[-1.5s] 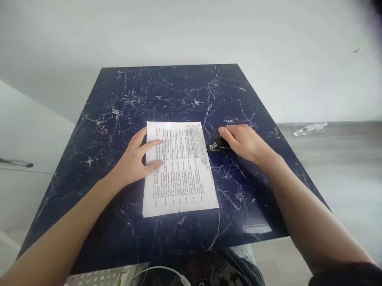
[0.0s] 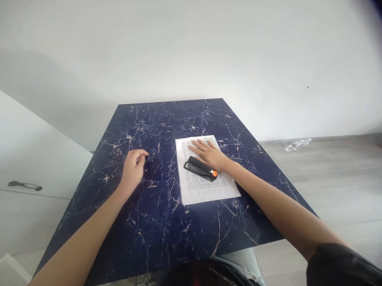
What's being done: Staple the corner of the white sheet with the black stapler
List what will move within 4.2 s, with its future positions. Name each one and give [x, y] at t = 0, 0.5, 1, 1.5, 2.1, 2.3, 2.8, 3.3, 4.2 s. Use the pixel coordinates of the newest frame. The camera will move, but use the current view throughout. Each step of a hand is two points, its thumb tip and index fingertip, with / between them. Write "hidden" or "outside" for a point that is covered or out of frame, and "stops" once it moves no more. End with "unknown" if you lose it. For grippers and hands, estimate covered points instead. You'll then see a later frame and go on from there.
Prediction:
white printed sheets: [204, 168] [223, 164] [223, 164] [223, 164] [223, 164] [223, 164] [223, 164] [223, 164] [210, 179]
left hand: [143, 156]/[148, 156] [145, 157]/[148, 157] [145, 158]/[149, 157] [145, 157]/[149, 158] [146, 158]/[150, 158] [146, 157]/[149, 157] [137, 145]/[132, 137] [137, 146]/[133, 138] [137, 146]/[135, 138]
right hand: [195, 158]/[189, 147] [215, 153]/[208, 142] [215, 152]/[209, 143] [217, 149]/[211, 144] [227, 146]/[222, 156] [221, 146]/[223, 155] [216, 150]/[225, 156] [216, 151]/[223, 156] [200, 168]/[194, 166]

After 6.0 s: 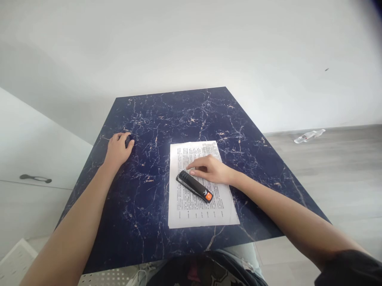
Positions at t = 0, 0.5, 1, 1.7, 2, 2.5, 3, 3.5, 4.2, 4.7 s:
white printed sheets: [199, 182] [199, 182] [189, 180] [186, 177] stops
black stapler with orange button: [195, 187] [190, 183] [181, 182] [183, 179] [182, 182] [183, 182] [182, 181] [186, 159] [183, 182] [185, 182]
small strip of metal staples: hidden hidden hidden hidden hidden hidden hidden hidden [158, 148] [170, 156]
left hand: [132, 141]/[131, 134] [133, 141]/[133, 134] [138, 143]/[141, 137] [167, 167]/[173, 159] [166, 167]/[173, 159] [160, 158]/[168, 153] [152, 144]/[160, 143] [162, 150]/[177, 151] [152, 146]/[153, 141] [169, 157]/[166, 149]
right hand: [191, 173]/[186, 172] [189, 195]/[192, 187] [181, 186]/[177, 180] [184, 186]/[177, 176] [182, 190]/[175, 178] [197, 186]/[188, 181] [185, 187]/[173, 178] [195, 168]/[179, 166] [184, 193]/[179, 179] [173, 159]/[166, 157]

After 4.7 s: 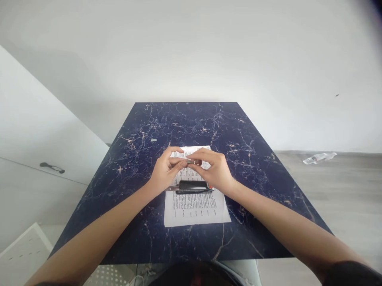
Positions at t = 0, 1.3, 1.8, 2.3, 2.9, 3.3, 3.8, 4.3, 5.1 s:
small strip of metal staples: [153, 140] hidden hidden [168, 187] [171, 189] [171, 189] hidden hidden hidden
small strip of metal staples: [187, 160] [229, 135] stops
left hand: [186, 161]/[182, 154] [153, 169]/[158, 170] [162, 183]/[165, 176] [170, 188]/[175, 180] [175, 190]/[178, 182] [174, 191]/[178, 184] [172, 191]/[176, 192] [164, 188]/[168, 187] [182, 168]/[182, 167]
right hand: [190, 164]/[185, 161] [228, 138]/[226, 134] [231, 139]/[227, 137] [227, 137]/[226, 137] [231, 140]/[227, 137] [231, 140]/[227, 137] [228, 139]/[225, 138] [210, 181]/[203, 170] [203, 190]/[194, 181]

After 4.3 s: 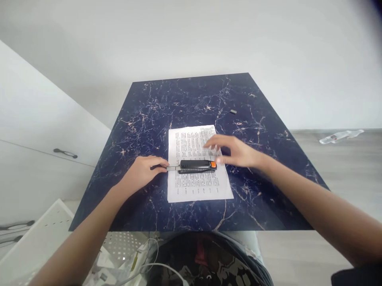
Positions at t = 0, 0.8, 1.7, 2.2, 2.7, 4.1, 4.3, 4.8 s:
white printed sheets: [196, 162] [196, 162] [189, 159] [188, 154] stops
black stapler with orange button: [197, 166] [201, 168] [233, 141] [227, 152] [223, 155] [224, 157] stops
left hand: [164, 169]/[168, 168] [181, 148]/[183, 148] [171, 141]/[169, 137] [173, 141]/[169, 138] [173, 141]/[169, 139] stops
right hand: [211, 159]/[204, 149] [203, 169]/[194, 160] [228, 140]/[232, 143] [226, 141]/[220, 150] [223, 145]/[216, 151] [222, 147]/[216, 153] [222, 147]/[217, 153] [217, 149]/[219, 157]

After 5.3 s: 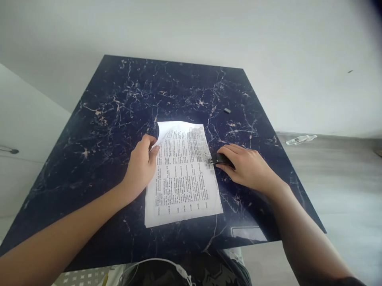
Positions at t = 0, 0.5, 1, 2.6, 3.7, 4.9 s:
white printed sheets: [181, 172] [186, 174] [220, 176] [125, 174] [188, 174] [184, 179]
black stapler with orange button: [224, 160] [180, 165] [210, 164] [113, 175] [113, 175] [180, 158]
left hand: [158, 148]/[157, 147] [159, 150]/[154, 142] [142, 142]/[139, 133] [46, 118]/[43, 119] [96, 118]/[98, 117] [153, 142]/[166, 140]
right hand: [222, 163]/[221, 157] [183, 173]/[185, 172] [215, 174]/[211, 163] [81, 127]/[103, 111] [175, 154]/[171, 137] [191, 156]/[185, 146]

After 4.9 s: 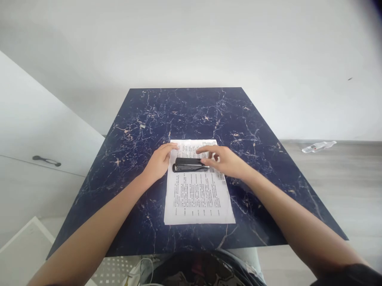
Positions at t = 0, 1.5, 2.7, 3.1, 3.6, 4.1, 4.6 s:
black stapler with orange button: [191, 164] [192, 156] [194, 165] stops
small strip of metal staples: hidden hidden [207, 142] [239, 132] [235, 135] [239, 131] [238, 131]
left hand: [169, 152]/[179, 149] [175, 150]/[180, 148] [174, 158]/[175, 156] [140, 133]/[143, 125] [139, 137]/[142, 136] [151, 145]/[158, 147] [173, 168]/[177, 164]
right hand: [201, 161]/[195, 154] [195, 168]/[180, 171] [211, 143]/[208, 142] [244, 130]/[243, 130] [238, 134]/[239, 133] [240, 132]/[240, 131] [240, 132]/[240, 130]

